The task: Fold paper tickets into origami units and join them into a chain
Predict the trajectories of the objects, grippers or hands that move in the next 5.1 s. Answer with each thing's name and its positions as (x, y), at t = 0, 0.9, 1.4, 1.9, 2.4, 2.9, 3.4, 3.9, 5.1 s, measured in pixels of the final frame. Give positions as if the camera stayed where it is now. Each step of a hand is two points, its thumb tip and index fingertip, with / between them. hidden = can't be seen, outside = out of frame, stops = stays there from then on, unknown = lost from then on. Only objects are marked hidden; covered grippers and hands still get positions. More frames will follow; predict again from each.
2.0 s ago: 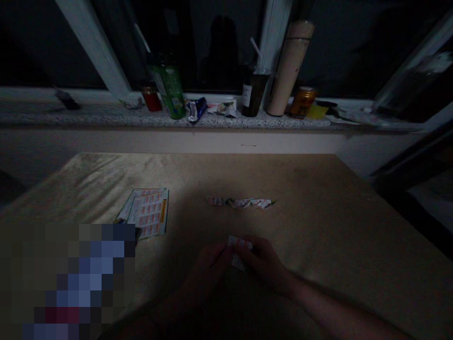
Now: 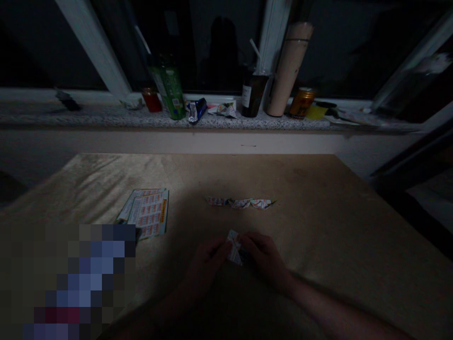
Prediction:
small folded paper ticket: (234, 247) (242, 241) (242, 236) (240, 240) (229, 238) (227, 236) (230, 246) (228, 249) (233, 250)
left hand: (231, 243)/(233, 254) (233, 245)/(233, 228) (235, 252)/(235, 229) (233, 260)/(234, 233) (227, 248)/(231, 227) (223, 234)/(227, 232) (225, 242)/(227, 241) (231, 241)/(233, 245) (238, 259)/(238, 250)
right hand: (240, 238)/(241, 252) (251, 236)/(258, 253) (244, 244)/(249, 254) (238, 253)/(240, 240) (238, 254)/(234, 232) (234, 257)/(229, 242) (235, 264)/(227, 256) (236, 266)/(232, 263) (245, 248)/(244, 252)

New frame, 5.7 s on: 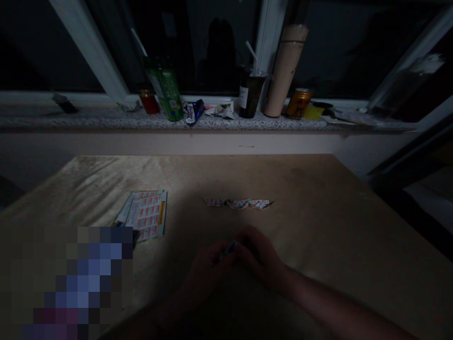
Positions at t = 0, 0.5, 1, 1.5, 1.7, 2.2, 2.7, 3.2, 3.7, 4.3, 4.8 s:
small folded paper ticket: (230, 249) (235, 246) (236, 246) (239, 245) (239, 245) (239, 245) (238, 248) (237, 251) (235, 246) (231, 257) (228, 254)
left hand: (236, 252)/(238, 257) (235, 249)/(238, 261) (236, 248)/(243, 259) (235, 247)/(243, 259) (235, 248)/(242, 261) (234, 248)/(242, 264) (233, 247)/(235, 272) (239, 254)/(234, 273) (231, 251)/(231, 265) (225, 245)/(227, 260) (224, 242)/(226, 256)
right hand: (239, 247)/(236, 242) (243, 243)/(242, 253) (242, 242)/(242, 253) (245, 239)/(243, 249) (245, 237)/(243, 247) (244, 238)/(243, 249) (240, 239)/(242, 252) (238, 243)/(241, 257) (232, 251)/(234, 258) (231, 257)/(237, 271) (234, 248)/(237, 267)

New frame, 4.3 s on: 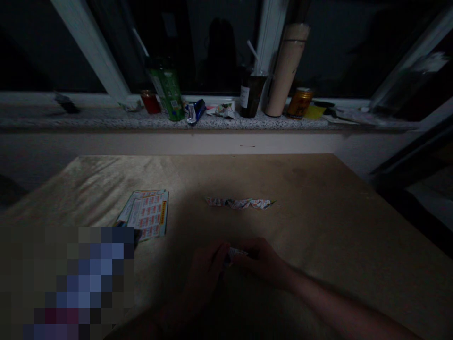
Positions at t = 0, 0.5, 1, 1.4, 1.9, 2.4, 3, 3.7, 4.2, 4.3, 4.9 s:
small folded paper ticket: (233, 256) (229, 253) (228, 254) (231, 263) (240, 258) (240, 251) (241, 250) (237, 245) (233, 239) stops
left hand: (226, 244)/(228, 260) (225, 241)/(227, 255) (226, 240)/(228, 253) (231, 247)/(231, 262) (238, 253)/(240, 271) (237, 249)/(238, 268) (235, 246)/(238, 264) (233, 246)/(231, 264) (230, 243)/(228, 261) stops
right hand: (233, 256)/(239, 270) (235, 248)/(239, 266) (235, 248)/(239, 266) (236, 250)/(246, 262) (238, 239)/(239, 254) (238, 239)/(237, 252) (238, 238)/(231, 249) (237, 241)/(235, 255) (236, 246)/(240, 260) stops

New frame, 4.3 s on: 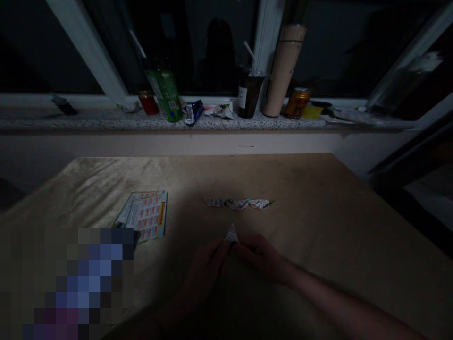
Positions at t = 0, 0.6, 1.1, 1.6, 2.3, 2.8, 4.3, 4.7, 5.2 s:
small folded paper ticket: (231, 239) (232, 240) (244, 262) (235, 243) (231, 243) (235, 240) (229, 251) (227, 254) (238, 234)
left hand: (228, 242)/(226, 261) (229, 244)/(226, 261) (241, 258)/(235, 279) (230, 246)/(230, 263) (229, 242)/(226, 230) (227, 246)/(230, 232) (224, 240)/(228, 240) (226, 243)/(230, 245) (232, 254)/(234, 230)
right hand: (235, 247)/(240, 262) (234, 247)/(242, 260) (238, 239)/(247, 257) (232, 256)/(232, 270) (231, 256)/(250, 268) (233, 253)/(248, 266) (232, 264)/(250, 269) (232, 262)/(243, 271) (238, 243)/(239, 247)

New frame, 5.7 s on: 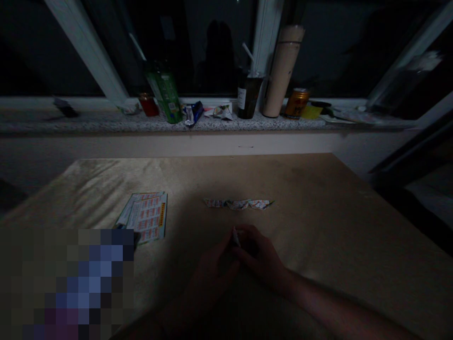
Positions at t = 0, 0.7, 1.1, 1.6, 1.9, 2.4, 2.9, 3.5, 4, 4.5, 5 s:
small folded paper ticket: (236, 239) (235, 243) (236, 244) (234, 241) (233, 239) (233, 243) (228, 240) (225, 237) (235, 246) (233, 251) (236, 260)
left hand: (236, 261)/(233, 232) (241, 266)/(238, 237) (241, 262)/(241, 237) (234, 251)/(236, 232) (232, 246)/(234, 231) (229, 241)/(236, 253) (221, 239)/(227, 245) (236, 246)/(237, 247) (240, 253)/(245, 256) (241, 257)/(245, 276) (245, 265)/(247, 286)
right hand: (235, 251)/(234, 231) (238, 253)/(233, 240) (239, 254)/(236, 242) (239, 248)/(233, 239) (240, 246)/(235, 236) (243, 246)/(234, 232) (241, 250)/(230, 238) (242, 248)/(228, 237) (238, 243)/(227, 243) (235, 248)/(227, 258) (236, 249)/(218, 255)

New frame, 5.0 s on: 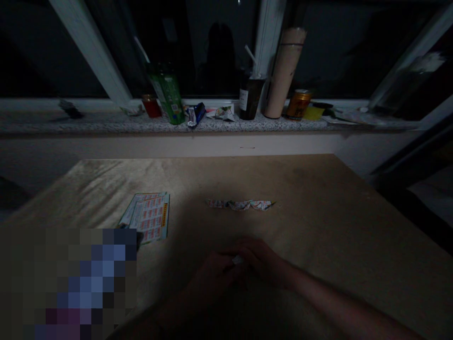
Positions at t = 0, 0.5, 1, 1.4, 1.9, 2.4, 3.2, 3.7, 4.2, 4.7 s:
small folded paper ticket: (238, 261) (238, 261) (244, 255) (246, 263) (240, 255) (236, 250) (234, 264) (233, 248) (234, 252) (235, 248)
left hand: (247, 265)/(249, 286) (248, 268)/(253, 289) (239, 252)/(240, 275) (242, 254)/(242, 272) (233, 255)/(237, 255) (233, 249)/(236, 266) (227, 250)/(233, 259) (242, 250)/(239, 270) (246, 262)/(242, 272) (240, 253)/(241, 257)
right hand: (238, 249)/(220, 255) (236, 249)/(223, 253) (242, 239)/(247, 261) (240, 248)/(243, 269) (235, 272)/(248, 283) (234, 261)/(235, 285) (235, 267)/(250, 282) (240, 246)/(239, 271) (240, 245)/(241, 261) (239, 245)/(237, 248)

